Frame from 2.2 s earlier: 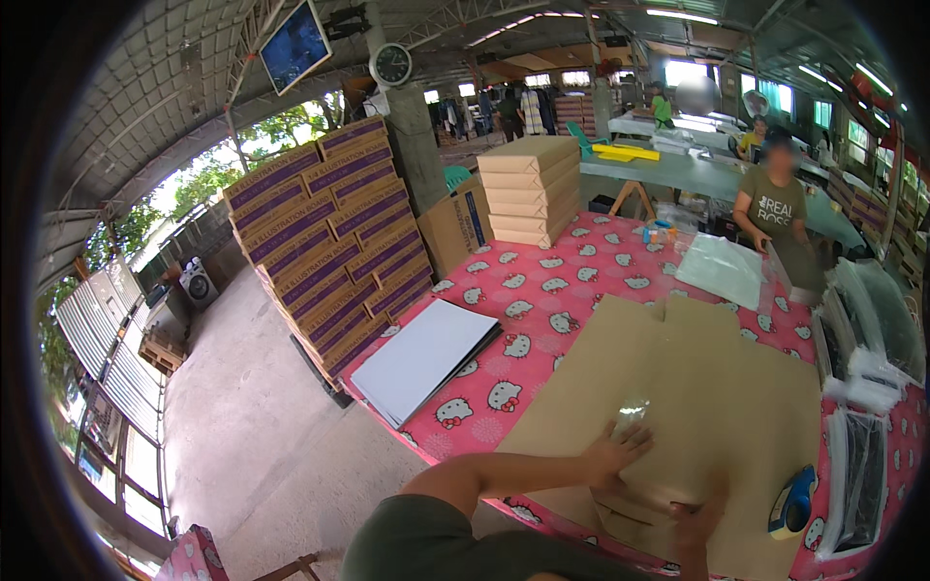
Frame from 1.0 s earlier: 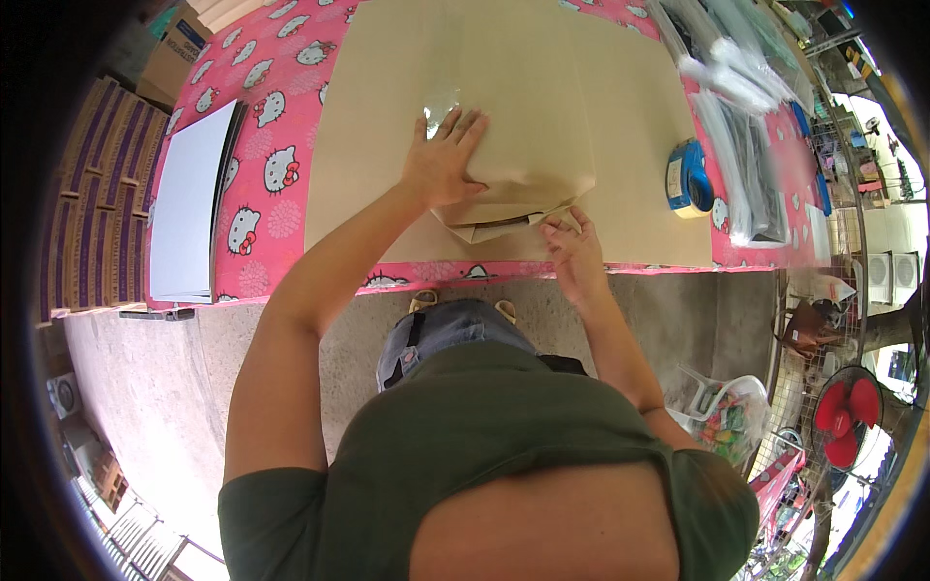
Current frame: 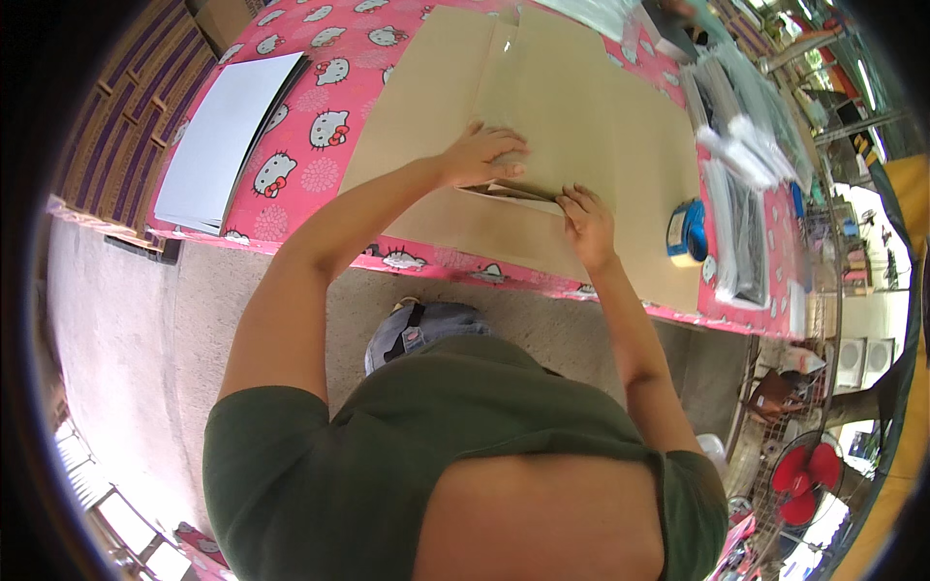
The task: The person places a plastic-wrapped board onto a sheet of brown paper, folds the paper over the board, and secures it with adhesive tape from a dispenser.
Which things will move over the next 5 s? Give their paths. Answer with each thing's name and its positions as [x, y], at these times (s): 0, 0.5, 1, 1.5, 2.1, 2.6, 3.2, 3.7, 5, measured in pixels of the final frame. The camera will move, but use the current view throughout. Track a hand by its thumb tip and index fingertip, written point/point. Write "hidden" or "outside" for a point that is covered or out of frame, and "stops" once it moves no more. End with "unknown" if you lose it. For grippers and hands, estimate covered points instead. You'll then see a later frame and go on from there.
brown paper-wrapped package: [543, 107] [547, 111] [541, 115] [558, 118] [531, 100] [537, 128] [548, 121] [541, 115] [541, 115]
blue tape dispenser: [687, 232] [687, 232] [687, 232] [691, 228] [602, 166] [632, 196] [693, 221] [617, 165] [647, 226]
left hand: [513, 190]/[528, 153] [520, 186]/[513, 178] [517, 176]/[500, 142] [511, 174]/[485, 111] [508, 167]/[454, 128] [506, 166]/[451, 127] [523, 165]/[469, 126] [546, 171]/[536, 134] [603, 183]/[604, 197]
right hand: [572, 208]/[565, 198] [565, 194]/[569, 189] [550, 181]/[576, 164] [670, 245]/[704, 232] [622, 189]/[606, 142] [648, 205]/[623, 165] [672, 213]/[673, 200] [627, 183]/[646, 149] [672, 263]/[665, 210]

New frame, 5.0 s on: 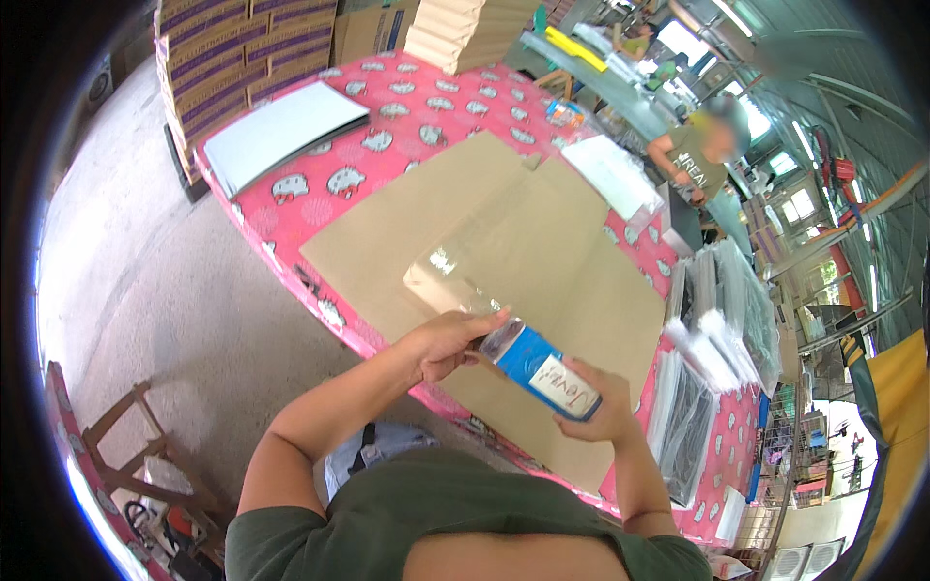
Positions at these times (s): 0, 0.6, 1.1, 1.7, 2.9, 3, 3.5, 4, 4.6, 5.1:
brown paper-wrapped package: [516, 250] [516, 250] [516, 250] [516, 250] [516, 250] [516, 250] [518, 255] [573, 202] [653, 142] [641, 152]
blue tape dispenser: [543, 372] [509, 329] [499, 313] [547, 342] [620, 379] [626, 379] [642, 352] stops
left hand: [504, 311]/[511, 331] [437, 227]/[428, 238] [423, 244]/[407, 235] [470, 248]/[469, 224] [549, 378]/[559, 359] [543, 376]/[539, 361] [487, 176]/[478, 169] [538, 144]/[533, 153] [614, 104]/[614, 58] [558, 118]/[575, 83]
right hand: [559, 416]/[565, 359] [535, 345]/[538, 293] [523, 323]/[518, 280] [563, 340]/[549, 303] [592, 419]/[623, 402] [590, 412]/[622, 399] [591, 283]/[597, 296] [618, 255]/[633, 260] [691, 249]/[719, 249] [693, 278]/[715, 264]

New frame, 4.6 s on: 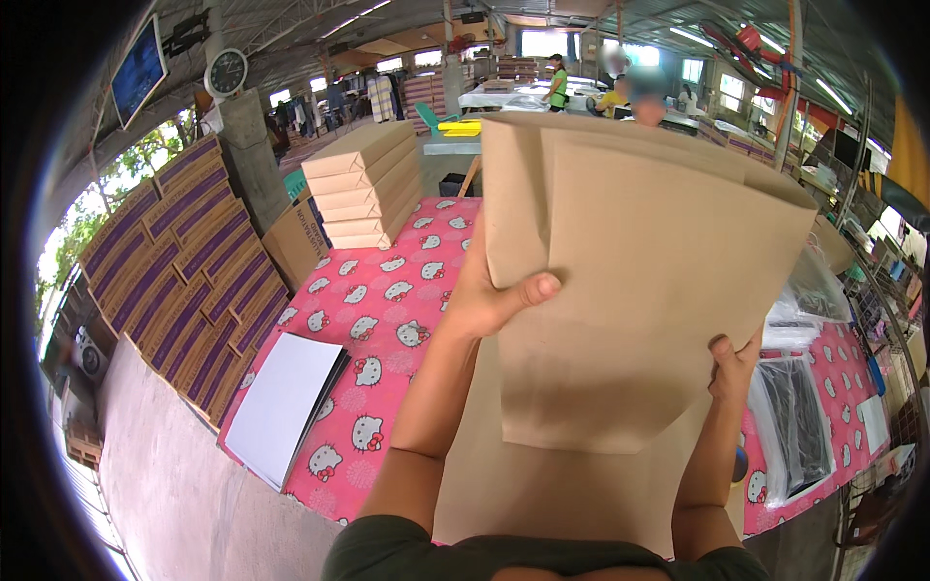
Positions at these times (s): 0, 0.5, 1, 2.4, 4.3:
brown paper-wrapped package: [625, 290] [619, 316] [625, 317] [543, 437] [534, 420]
left hand: [555, 285]/[514, 191] [509, 365]/[498, 250] [500, 379]/[508, 322] [500, 411]/[488, 396] [477, 422]/[452, 401]
right hand: [722, 342]/[743, 287] [738, 376]/[748, 309] [682, 405]/[694, 366] [580, 386]/[577, 352] [607, 432]/[608, 423]

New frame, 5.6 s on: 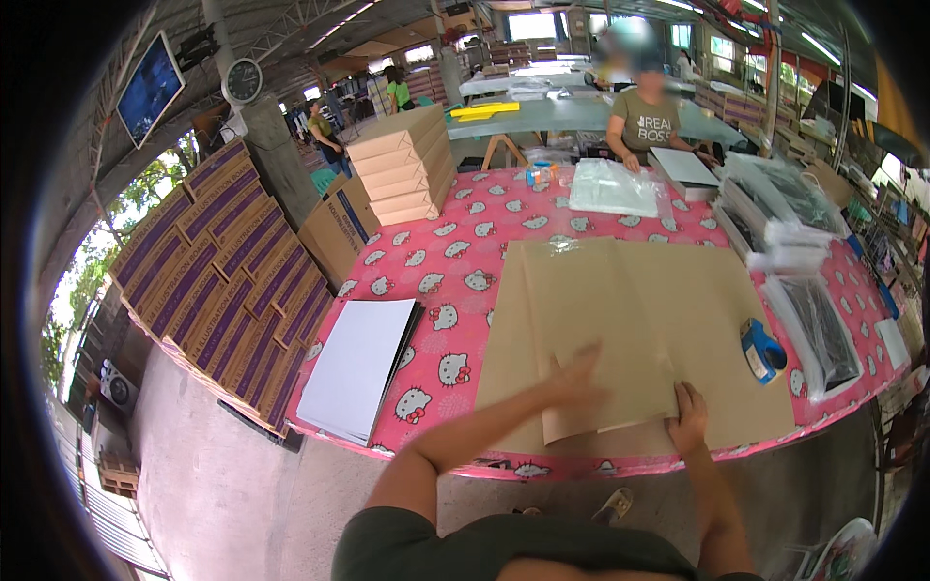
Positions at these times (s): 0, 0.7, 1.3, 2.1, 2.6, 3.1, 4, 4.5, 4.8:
left hand: [604, 394]/[596, 341] [660, 399]/[694, 332] [631, 416]/[653, 387] [552, 393]/[571, 358] [550, 389]/[538, 336] [539, 394]/[515, 356] [548, 362]/[551, 374] [540, 365]/[549, 380] [560, 400]/[567, 411]
right hand: [675, 416]/[680, 381] [680, 410]/[684, 381] [639, 419]/[649, 396] [562, 417]/[578, 401] [695, 398]/[705, 386] [654, 380]/[662, 353] [649, 355]/[643, 366] [641, 468]/[628, 466] [584, 360]/[582, 324]

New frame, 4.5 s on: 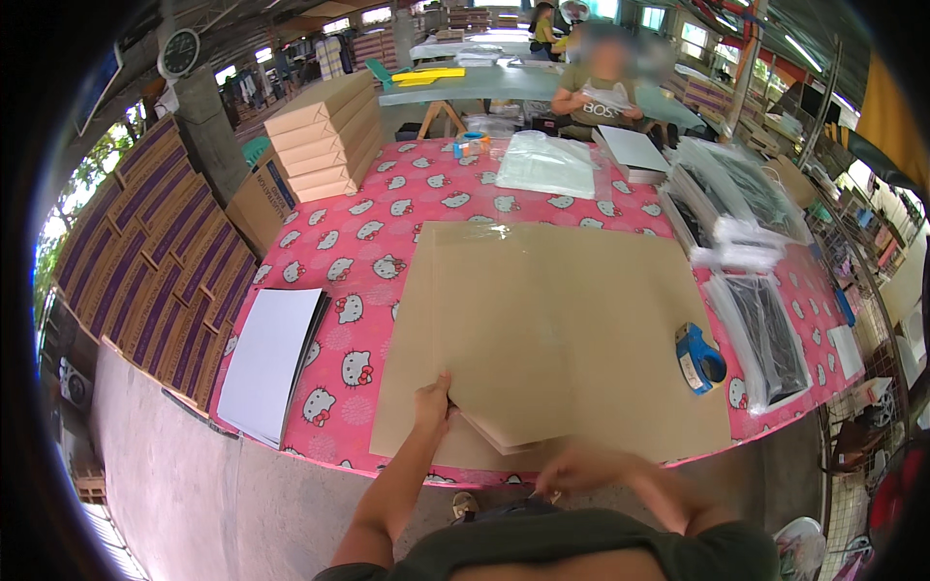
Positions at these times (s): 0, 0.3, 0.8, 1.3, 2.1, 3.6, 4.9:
brown paper-wrapped package: [501, 331] [500, 329] [513, 322] [494, 308] [502, 303] [491, 304] [460, 315]
left hand: [445, 367]/[457, 382] [467, 404]/[478, 413] [491, 357]/[484, 330] [478, 392]/[471, 337] [493, 389]/[493, 335] [495, 384]/[489, 334] [445, 382]/[411, 354]
right hand: [550, 490]/[537, 484] [492, 364]/[492, 323] [512, 376]/[509, 340] [511, 391]/[514, 332] [543, 386]/[554, 340] [539, 381]/[531, 371] [456, 380]/[483, 358]

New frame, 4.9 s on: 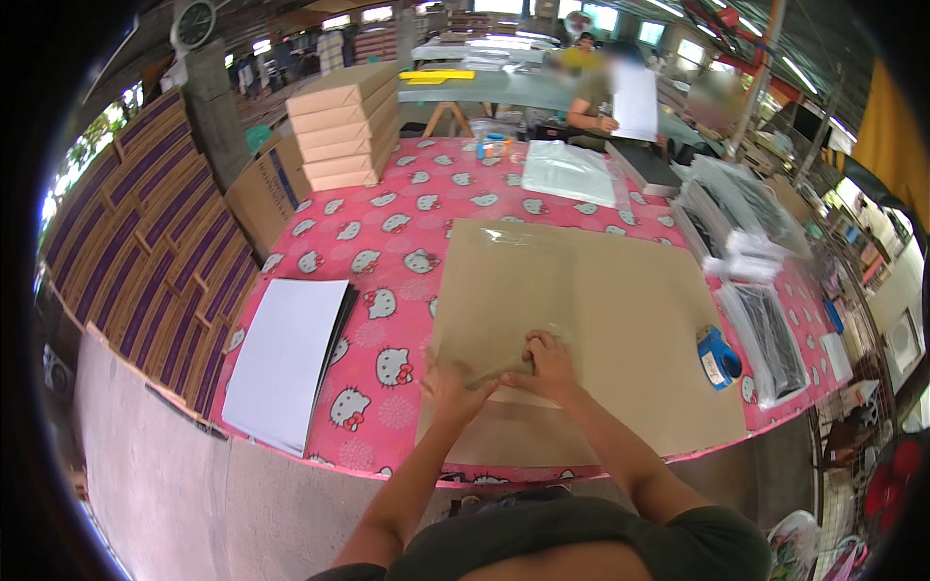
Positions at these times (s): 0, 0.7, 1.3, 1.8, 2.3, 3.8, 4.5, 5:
brown paper-wrapped package: [509, 312] [507, 315] [516, 336] [519, 351] [506, 327] [564, 283] [452, 228] [329, 164]
blue tape dispenser: [716, 357] [716, 357] [694, 335] [514, 354] [546, 354] [700, 369] stops
left hand: [491, 381]/[453, 353] [475, 378]/[427, 360] [473, 374]/[415, 362] [478, 371]/[412, 365] [514, 356]/[484, 327] [465, 267]/[407, 164] [373, 298]/[349, 262] [283, 182]/[281, 180]
right hand: [505, 378]/[531, 356] [599, 328]/[616, 318] [684, 336]/[688, 308] [523, 351]/[495, 327] [527, 355]/[532, 341] [692, 285]/[673, 192] [514, 323]/[523, 292] [371, 214]/[385, 205]

